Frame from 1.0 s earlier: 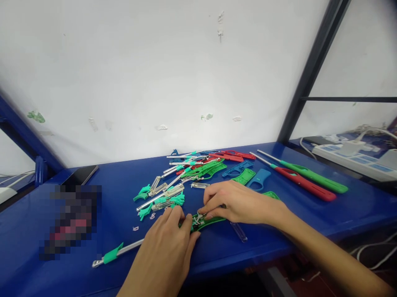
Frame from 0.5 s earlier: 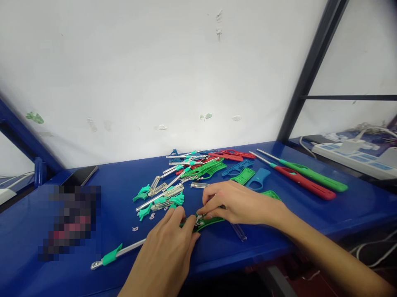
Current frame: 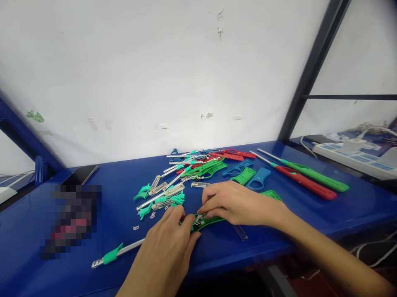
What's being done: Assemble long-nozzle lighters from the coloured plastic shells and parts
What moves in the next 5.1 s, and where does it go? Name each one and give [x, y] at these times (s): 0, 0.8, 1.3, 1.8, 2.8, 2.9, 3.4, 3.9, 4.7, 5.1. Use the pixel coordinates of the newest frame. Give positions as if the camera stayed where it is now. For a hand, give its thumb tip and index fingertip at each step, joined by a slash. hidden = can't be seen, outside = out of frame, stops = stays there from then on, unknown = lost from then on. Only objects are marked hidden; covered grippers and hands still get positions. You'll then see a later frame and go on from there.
green long-nozzle lighter body: [189, 229] [189, 229] [189, 229] [189, 228] [190, 225] [191, 225] [182, 228] [182, 228] [181, 229] [179, 229]
left hand: [189, 230]/[195, 226] [188, 229]/[197, 227] [189, 230]/[197, 222] [189, 230]/[197, 224] [189, 228]/[197, 225] [189, 229]/[196, 223] [141, 200]/[136, 237] [142, 199]/[144, 232] [152, 231]/[158, 217] [158, 239]/[162, 232]
right hand: [206, 216]/[200, 219] [206, 218]/[201, 219] [206, 217]/[203, 220] [209, 212]/[202, 221] [205, 190]/[203, 193] [208, 180]/[203, 179] [210, 162]/[205, 158] [209, 167]/[207, 161] [177, 221]/[176, 216] [175, 226]/[170, 229]

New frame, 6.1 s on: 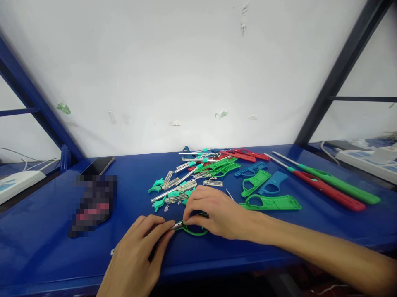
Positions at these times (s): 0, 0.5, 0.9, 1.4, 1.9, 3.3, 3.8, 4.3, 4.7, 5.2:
green plastic shell half: [274, 203] [274, 203] [274, 203] [274, 203] [274, 203] [280, 209] [234, 197] [210, 214] [215, 211] [213, 215]
right hand: [185, 222]/[186, 224] [185, 222]/[186, 225] [184, 223]/[184, 223] [185, 222]/[186, 224] [186, 223]/[186, 227] [284, 207]/[286, 209] [244, 206]/[232, 190] [211, 219]/[214, 215] [213, 220]/[212, 205] [216, 222]/[208, 208]

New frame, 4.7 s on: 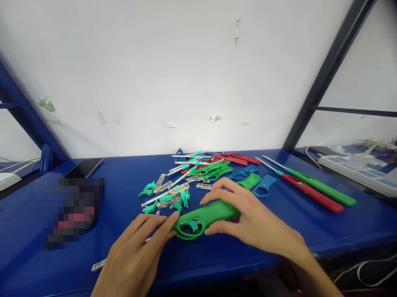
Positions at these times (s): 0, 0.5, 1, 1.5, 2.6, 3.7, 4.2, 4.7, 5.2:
green long-nozzle lighter body: [189, 229] [188, 228] [188, 227] [188, 227] [187, 227] [182, 228] [182, 229] [179, 236] [180, 234]
green plastic shell half: [208, 216] [206, 220] [204, 220] [203, 220] [204, 221] [204, 220] [204, 221] [201, 228] [201, 226]
left hand: [168, 232]/[179, 217] [166, 241]/[178, 221] [166, 232]/[178, 220] [160, 233]/[177, 223] [160, 233]/[179, 223] unknown
right hand: [205, 225]/[204, 209] [208, 227]/[200, 213] [208, 224]/[200, 213] [208, 225]/[200, 213] [206, 227]/[200, 215] [208, 229]/[207, 220] [210, 228]/[206, 224] [206, 239]/[201, 225] [207, 234]/[200, 219]

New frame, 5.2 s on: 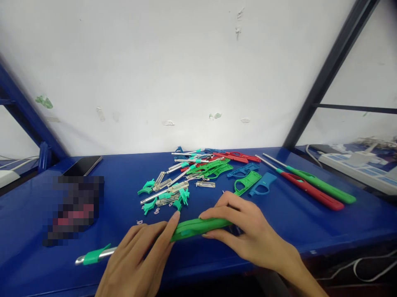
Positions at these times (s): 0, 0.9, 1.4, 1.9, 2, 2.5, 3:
green long-nozzle lighter body: [179, 232] [181, 242] [174, 238] [175, 226] [176, 226] [184, 236] [181, 248]
green plastic shell half: [200, 224] [199, 236] [197, 230] [197, 219] [198, 219] [203, 233] [202, 244]
left hand: [163, 239]/[177, 217] [170, 243]/[182, 234] [156, 244]/[171, 232] [155, 234]/[159, 216] [152, 234]/[159, 219] [163, 245]/[174, 222] [148, 250]/[171, 241]
right hand: [207, 232]/[199, 217] [205, 247]/[193, 231] [211, 245]/[199, 222] [222, 219]/[210, 212] [218, 224]/[208, 214] [209, 243]/[197, 224] [206, 261]/[193, 233]

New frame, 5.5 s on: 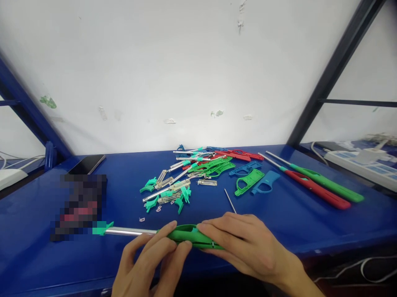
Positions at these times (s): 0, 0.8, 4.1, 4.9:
green plastic shell half: [200, 235] [202, 236] [203, 226] [200, 233]
small screwdriver with clear purple handle: [234, 210] [234, 210] [239, 211] [241, 220]
left hand: [168, 253]/[188, 245] [163, 243]/[178, 224] [162, 241]/[167, 225] [165, 232]/[172, 217]
right hand: [208, 248]/[199, 231] [208, 249]/[199, 233] [232, 193]/[218, 201] [223, 206]/[241, 221]

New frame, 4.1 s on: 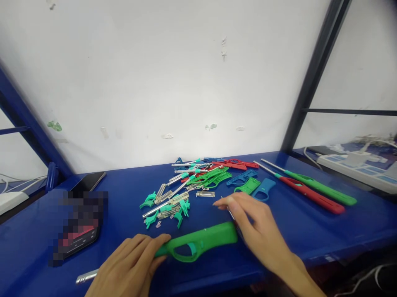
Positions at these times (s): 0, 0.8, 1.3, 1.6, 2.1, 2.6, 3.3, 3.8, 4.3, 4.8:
green plastic shell half: [203, 240] [200, 248] stops
small screwdriver with clear purple handle: [234, 221] [239, 231] [239, 230] [239, 230] [239, 230] [238, 230] [242, 216] [240, 183] hidden hidden
left hand: [162, 258]/[168, 240] [166, 247]/[172, 232] [149, 219]/[155, 223] [151, 213]/[155, 218] [151, 208]/[155, 213] [145, 208]/[149, 202] [146, 206]/[147, 209] [150, 204]/[152, 207] [146, 205]/[149, 210] [175, 257]/[181, 233]
right hand: [227, 204]/[215, 213] [222, 218]/[240, 232] [222, 217]/[237, 232] [222, 216]/[236, 231] [223, 217]/[239, 231] [223, 217]/[238, 231] [228, 210]/[236, 224] [216, 169]/[219, 184] [182, 187]/[180, 180] [182, 190]/[179, 182]

